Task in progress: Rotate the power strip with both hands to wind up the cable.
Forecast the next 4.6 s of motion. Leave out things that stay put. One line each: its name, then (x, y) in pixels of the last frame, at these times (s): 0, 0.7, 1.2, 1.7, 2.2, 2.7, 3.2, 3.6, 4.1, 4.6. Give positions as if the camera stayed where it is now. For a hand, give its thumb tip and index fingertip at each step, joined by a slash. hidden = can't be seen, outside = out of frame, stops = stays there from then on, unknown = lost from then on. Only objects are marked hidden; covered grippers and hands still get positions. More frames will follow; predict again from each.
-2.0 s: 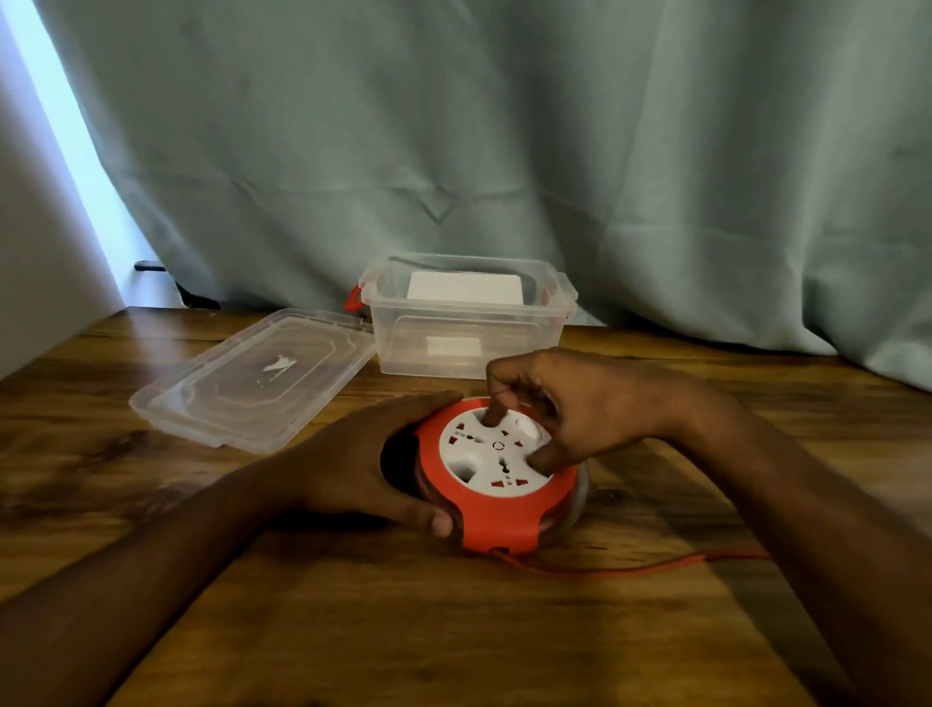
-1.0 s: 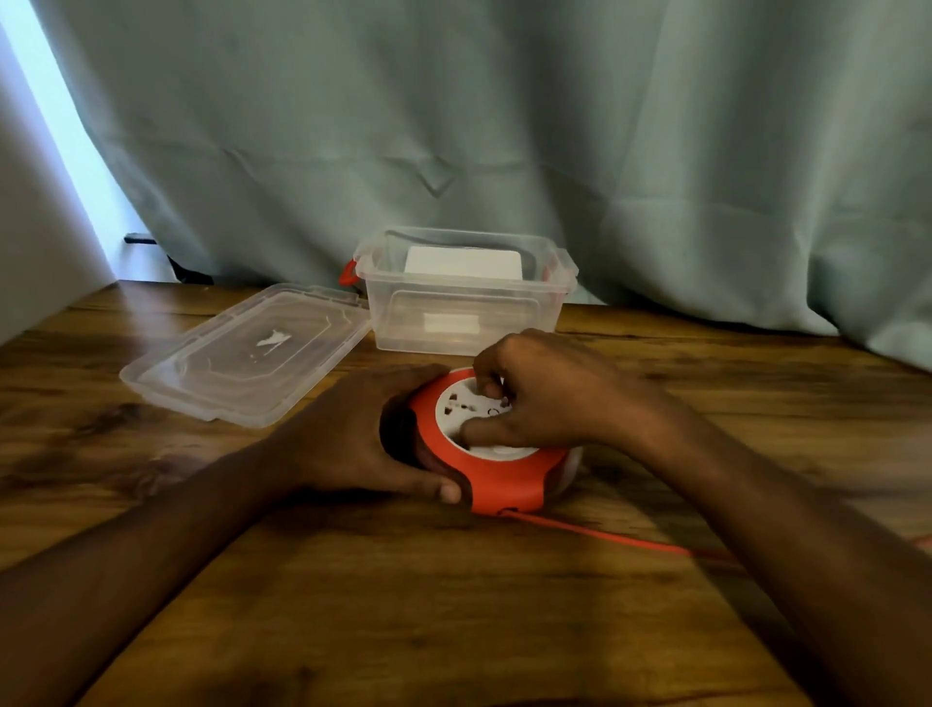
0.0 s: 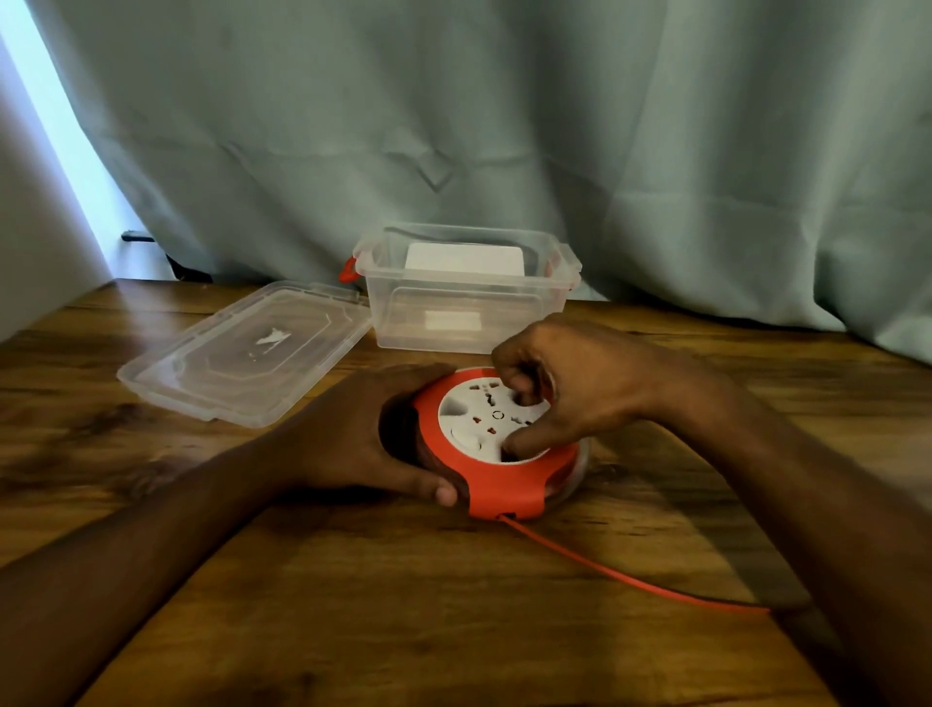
red and white round power strip reel: (499, 439) (502, 438) (502, 439) (500, 441) (524, 447) (547, 436) (487, 451) (489, 458) (490, 446) (488, 447)
left hand: (458, 500)/(477, 364) (454, 501)/(478, 361) (453, 502)/(470, 357) (453, 500)/(468, 358) (450, 485)/(464, 366) (455, 494)/(475, 370) (440, 527)/(471, 361) (432, 534)/(461, 378) (444, 521)/(473, 368) (440, 515)/(471, 356)
right hand: (503, 450)/(527, 400) (506, 417)/(477, 377) (525, 435)/(472, 345) (495, 453)/(523, 401) (473, 428)/(516, 405) (541, 425)/(518, 382) (519, 441)/(466, 398) (504, 469)/(482, 373) (456, 451)/(511, 421) (519, 430)/(461, 371)

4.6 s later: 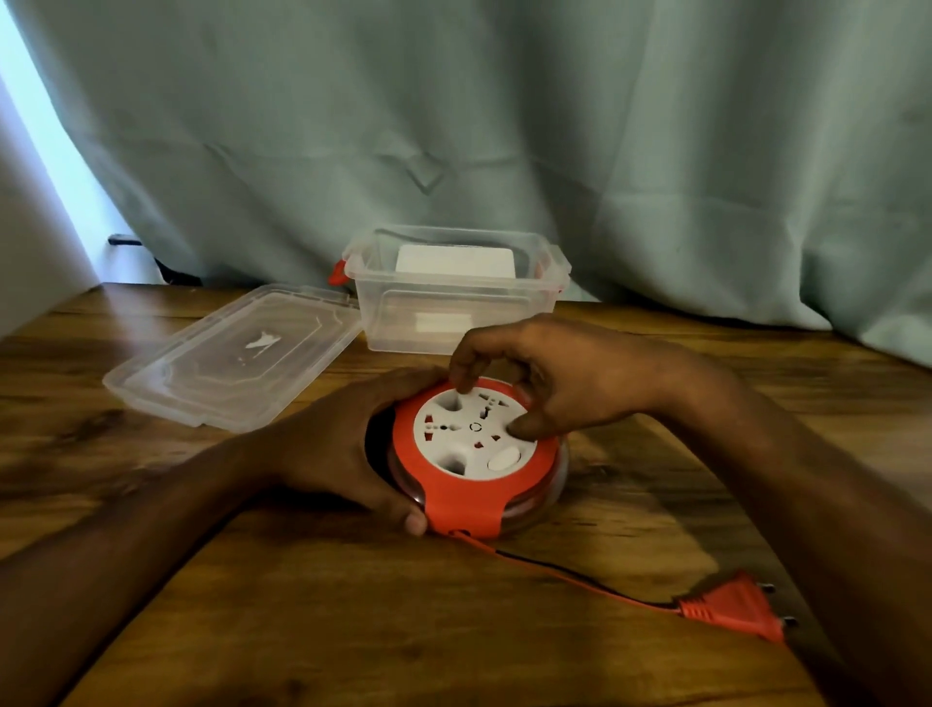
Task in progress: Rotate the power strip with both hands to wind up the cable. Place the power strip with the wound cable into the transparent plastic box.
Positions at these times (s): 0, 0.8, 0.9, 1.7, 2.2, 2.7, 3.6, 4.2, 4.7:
red and white round power strip reel: (478, 450) (480, 463) (479, 459) (483, 440) (483, 453) (487, 452) (497, 582) (497, 582) (489, 587)
transparent plastic box with red latches: (456, 290) (456, 290) (456, 290) (456, 290) (456, 290) (456, 290) (456, 290) (469, 347) (476, 385)
left hand: (429, 520)/(460, 359) (418, 525)/(433, 390) (423, 522)/(445, 377) (453, 522)/(470, 368) (430, 523)/(445, 390) (436, 533)/(455, 373) (400, 303)/(331, 200) (351, 294)/(344, 285) (353, 347)/(322, 308)
right hand: (508, 433)/(450, 375) (497, 467)/(471, 382) (483, 472)/(476, 399) (426, 416)/(463, 384) (500, 464)/(480, 379) (474, 455)/(505, 404) (563, 293)/(590, 265) (580, 328)/(597, 296) (462, 627)/(489, 540)

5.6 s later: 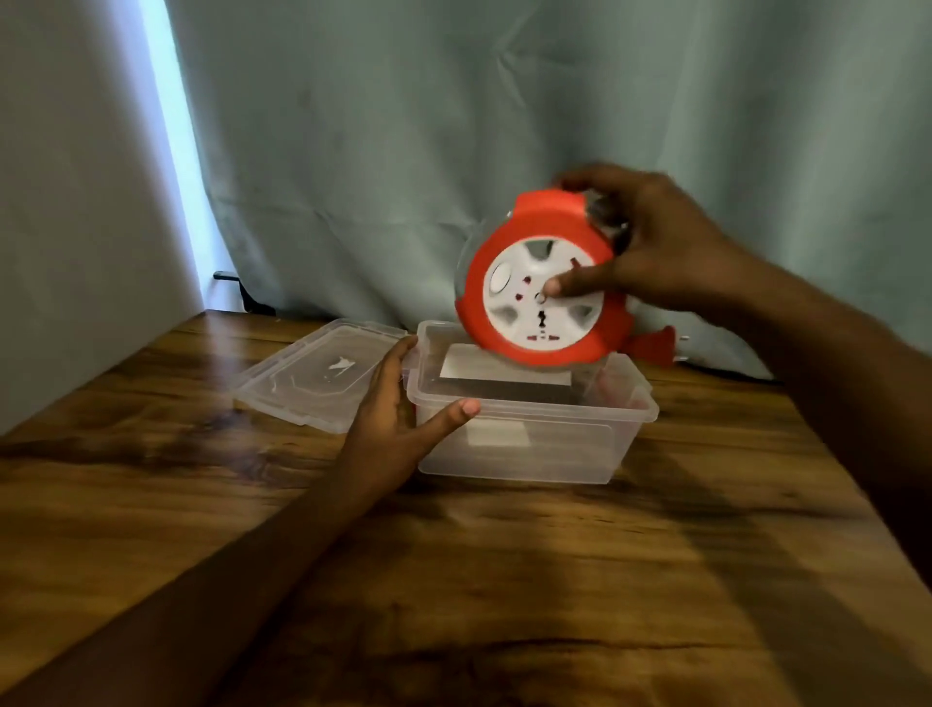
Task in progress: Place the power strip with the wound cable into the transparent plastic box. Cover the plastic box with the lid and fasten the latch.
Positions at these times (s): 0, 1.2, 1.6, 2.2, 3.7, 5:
red and white round power strip reel: (542, 284) (504, 394) stops
transparent plastic lid: (326, 375) (326, 375) (330, 367) (439, 283) (524, 361) (511, 358)
left hand: (472, 404)/(420, 329) (453, 378)/(414, 321) (370, 427)/(357, 419) (314, 146)/(333, 198) (556, 371)/(539, 327) (427, 317)/(395, 323)
right hand: (547, 295)/(549, 189) (622, 370)/(628, 348) (623, 365)/(633, 349) (649, 340)/(622, 335) (622, 364)/(632, 364) (622, 365)/(592, 360)

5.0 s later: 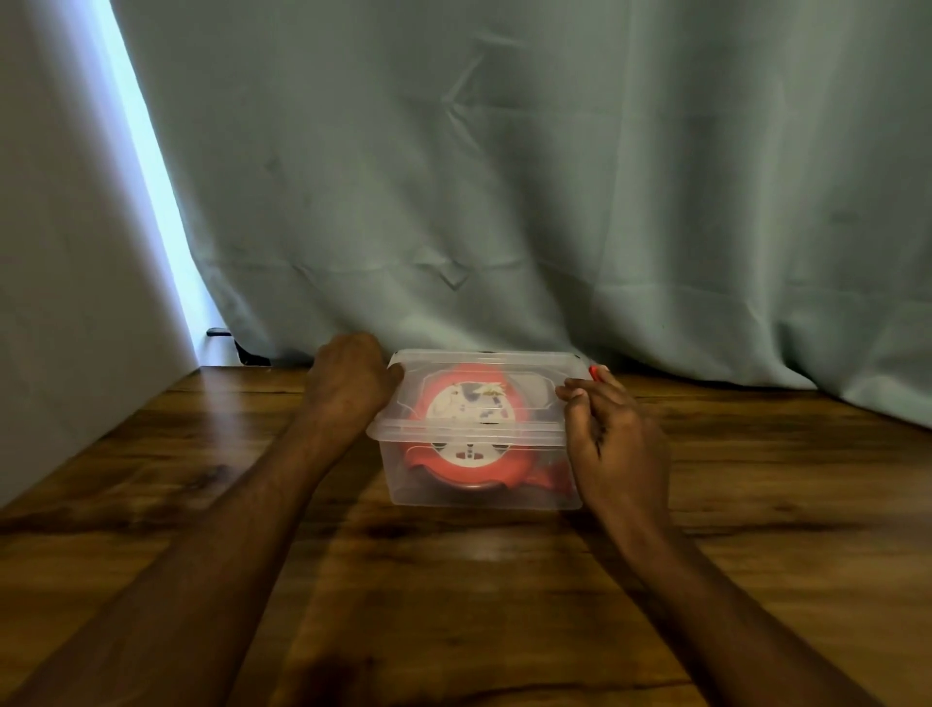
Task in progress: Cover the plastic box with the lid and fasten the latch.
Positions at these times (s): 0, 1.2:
red and white round power strip reel: (470, 427) (474, 365)
transparent plastic box with red latches: (484, 439) (488, 373)
transparent plastic lid: (484, 394) (485, 335)
left hand: (398, 360)/(368, 369) (475, 387)/(442, 347)
right hand: (584, 394)/(561, 389) (522, 382)/(531, 337)

